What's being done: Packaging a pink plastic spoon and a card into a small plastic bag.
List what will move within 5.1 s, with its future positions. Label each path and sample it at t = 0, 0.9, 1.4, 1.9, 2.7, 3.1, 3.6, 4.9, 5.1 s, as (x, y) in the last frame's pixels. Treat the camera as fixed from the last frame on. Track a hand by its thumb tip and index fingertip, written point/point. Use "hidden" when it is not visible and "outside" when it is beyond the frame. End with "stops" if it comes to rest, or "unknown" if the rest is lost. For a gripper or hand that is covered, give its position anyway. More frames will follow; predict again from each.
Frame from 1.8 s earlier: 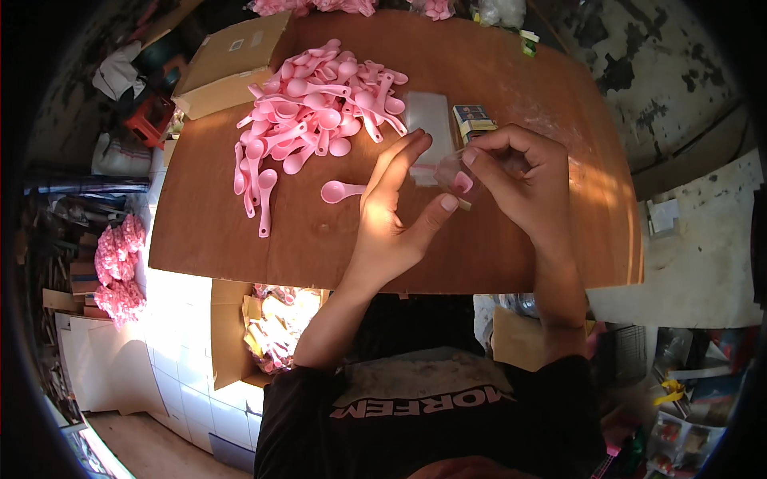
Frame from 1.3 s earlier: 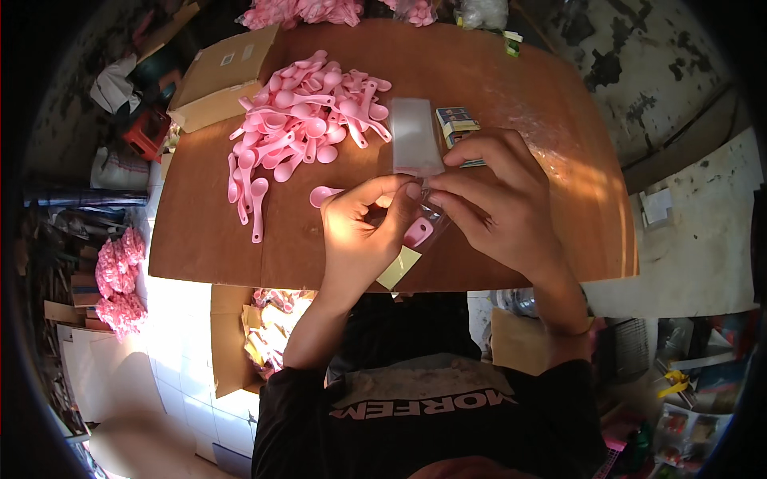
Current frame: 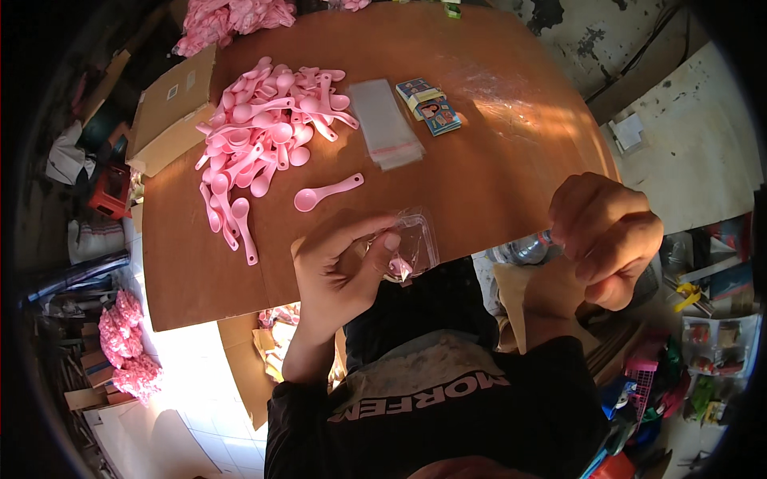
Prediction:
clear bag containing a pink spoon and card: (405, 251) (412, 259) (416, 272) (415, 225) (431, 212) (407, 176) (410, 181) (403, 201) (401, 205)
left hand: (390, 238)/(389, 219) (408, 252)/(411, 234) (411, 262)/(412, 246) (398, 211)/(386, 182) (422, 196)/(414, 160) (376, 171)/(339, 142) (390, 161)/(357, 132) (378, 188)/(378, 172) (374, 186)/(377, 177)
right hand: (589, 298)/(578, 278) (593, 468)/(588, 478) outside unknown

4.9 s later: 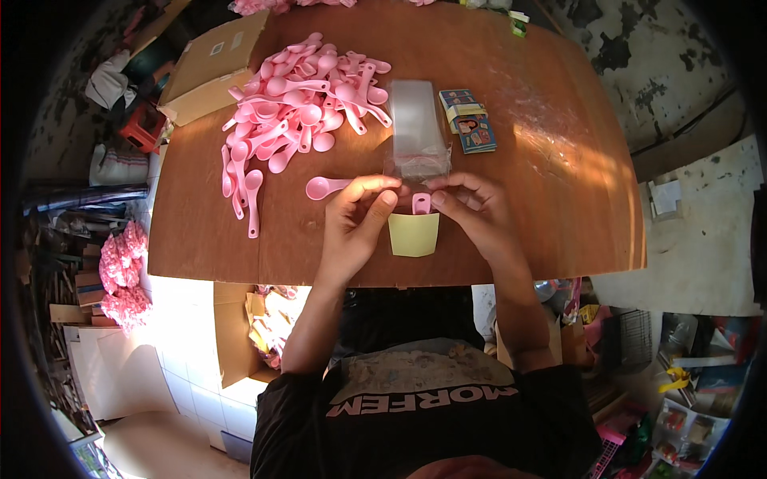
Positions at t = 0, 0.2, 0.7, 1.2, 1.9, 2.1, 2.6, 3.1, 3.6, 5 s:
clear bag containing a pink spoon and card: (416, 216) (414, 219) (414, 223) (413, 226) (325, 327) hidden hidden hidden hidden hidden
small clear plastic bag: hidden hidden hidden hidden hidden hidden (414, 130) (418, 212) (396, 180) (399, 219)
picture card with yellow back: hidden hidden hidden hidden hidden hidden (470, 124) (470, 124) (470, 128) (399, 212)
left hand: (393, 196)/(398, 180) (390, 193)/(397, 184) (387, 196)/(393, 183) (384, 202)/(395, 195) (319, 330)/(319, 316) (263, 333)/(251, 317) (371, 310)/(384, 296) (402, 211)/(409, 190) (383, 179)/(372, 151) (399, 230)/(397, 194)
right hand: (436, 196)/(429, 190) (436, 196)/(432, 185) (444, 199)/(436, 190) (450, 208)/(435, 200) (436, 236)/(434, 197) (428, 228)/(424, 203) (434, 155)/(435, 149) (463, 165)/(461, 156) (487, 138)/(486, 129) (414, 238)/(402, 223)

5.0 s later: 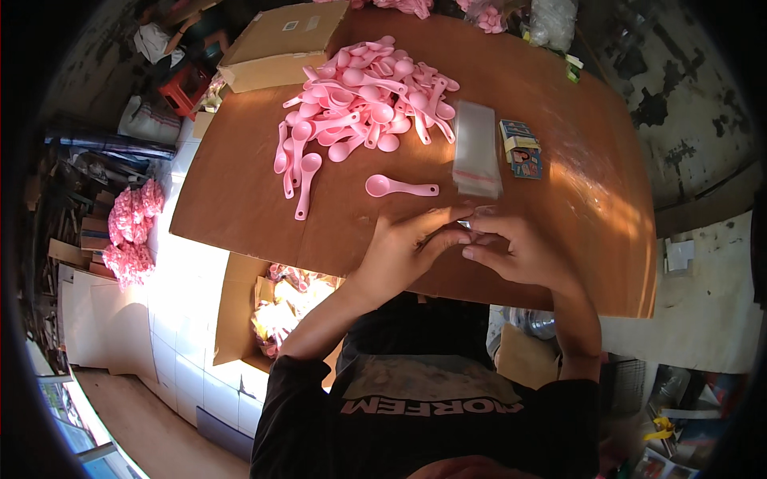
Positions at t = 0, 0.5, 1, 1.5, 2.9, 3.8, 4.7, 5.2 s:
pink plastic spoon: (400, 187) (397, 187) (452, 177) (468, 216) (472, 268) (479, 227) (477, 222) (485, 242)
small clear plastic bag: (461, 230) (364, 224) (396, 224) (432, 232) (469, 259) (469, 224) (464, 225) (472, 241)
picture card with yellow back: (464, 224) (360, 253) (388, 248) (424, 243) hidden (458, 251) (458, 241) (467, 261)
left hand: (461, 240)/(466, 206) (378, 230)/(365, 201) (406, 231)/(397, 192) (448, 254)/(450, 202) (457, 252)/(467, 241) (460, 202)/(468, 200) (477, 243)/(477, 200) (458, 228)/(460, 209)
right hand: (470, 251)/(461, 235) (424, 188)/(425, 175) (488, 180)/(483, 169) (487, 207)/(486, 192) (494, 236)/(494, 230) (553, 201)/(552, 172) (508, 224)/(509, 188) (499, 228)/(493, 219)

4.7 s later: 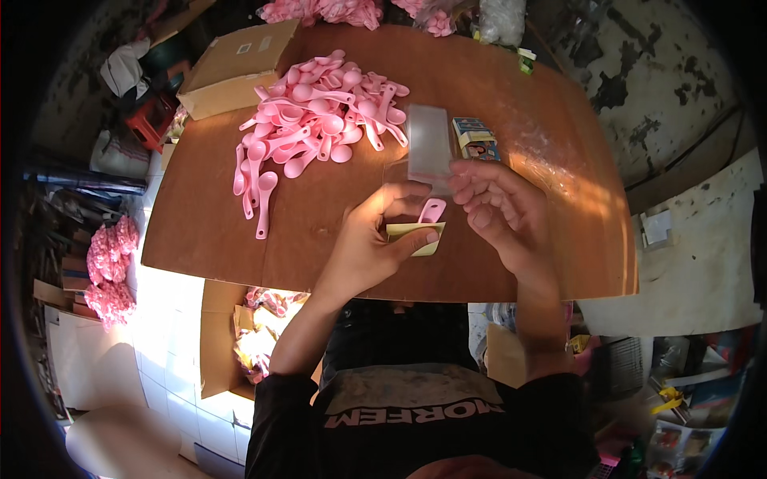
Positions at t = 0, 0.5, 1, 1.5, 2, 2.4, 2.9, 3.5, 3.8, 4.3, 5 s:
pink plastic spoon: (429, 216) (437, 232) (438, 239) (434, 238) (434, 239) (408, 298) hidden hidden hidden hidden hidden
small clear plastic bag: (418, 222) (428, 236) (424, 256) (423, 255) (417, 255) (393, 309) (279, 340) (304, 350) hidden hidden hidden
picture card with yellow back: (415, 238) (425, 258) (422, 277) (417, 271) (414, 271) (386, 323) (279, 346) (306, 352) hidden hidden hidden
left hand: (435, 238)/(429, 194) (410, 225)/(412, 206) (401, 230)/(405, 209) (394, 230)/(406, 223) (406, 243)/(405, 202) (385, 316)/(381, 267) (275, 339)/(271, 325) (298, 344)/(292, 340) (289, 347)/(280, 346) (281, 344)/(272, 343) (271, 351)/(265, 354)
right hand: (459, 211)/(456, 174) (454, 220)/(447, 212) (459, 229)/(452, 217) (461, 233)/(452, 229) (446, 255)/(445, 231) (453, 326)/(449, 294) (473, 397)/(471, 403) (477, 378)/(471, 383) (478, 374)/(473, 378) (479, 375)/(473, 379) (479, 383)/(473, 387)

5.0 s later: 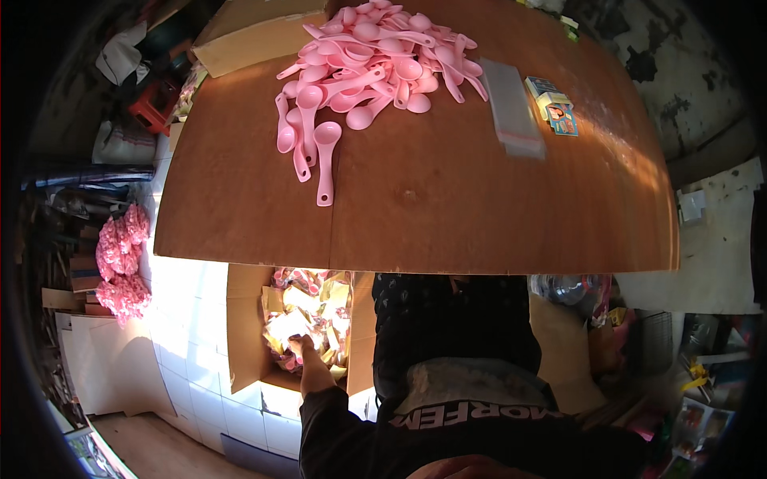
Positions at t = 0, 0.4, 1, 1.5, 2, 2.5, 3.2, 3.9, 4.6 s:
small clear plastic bag: hidden hidden (499, 104) (499, 104) (499, 104) (499, 104) (507, 103) (524, 129) (497, 185)
left hand: (302, 332)/(295, 335) (311, 335)/(308, 333) (320, 341)/(317, 340) (296, 282)/(294, 271) (290, 294)/(283, 286) outside (499, 234)/(496, 214) (392, 395)/(421, 301) (516, 230)/(539, 197)
right hand: (524, 357)/(518, 362) (525, 360)/(519, 365) (553, 349)/(552, 347) (545, 144)/(540, 133) (526, 129)/(520, 126) (520, 131)/(518, 130) (541, 138)/(538, 135) (551, 162)/(549, 156) (557, 225)/(552, 212)

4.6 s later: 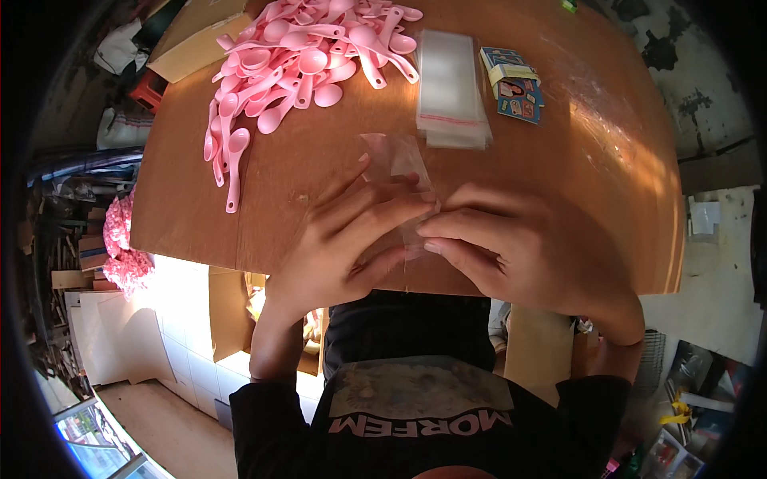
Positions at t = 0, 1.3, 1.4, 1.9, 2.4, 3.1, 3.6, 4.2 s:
small clear plastic bag: (399, 186) (399, 211) (376, 219) (403, 220) (407, 235) (444, 234) (446, 228) (468, 249)
picture card with yellow back: (518, 96) (364, 146) (348, 164) (366, 224) (364, 274) (383, 283) (383, 278) (415, 289)
pink plastic spoon: (235, 166) (235, 166) (235, 166) (235, 166) (235, 166) (238, 149) (282, 147) (305, 158)
left hand: (404, 244)/(422, 208) (335, 203)/(348, 192) (326, 209)/(338, 200) (374, 233)/(386, 223) (384, 248)/(379, 207) (250, 167)/(242, 155) (299, 167)/(287, 148) (326, 128)/(248, 87)
right hand: (447, 245)/(440, 228) (441, 103)/(448, 85) (412, 118)/(420, 100) (400, 192)/(400, 174) (399, 263)/(383, 240) (430, 261)/(416, 255) (436, 259)/(420, 248) (468, 275)/(453, 262)

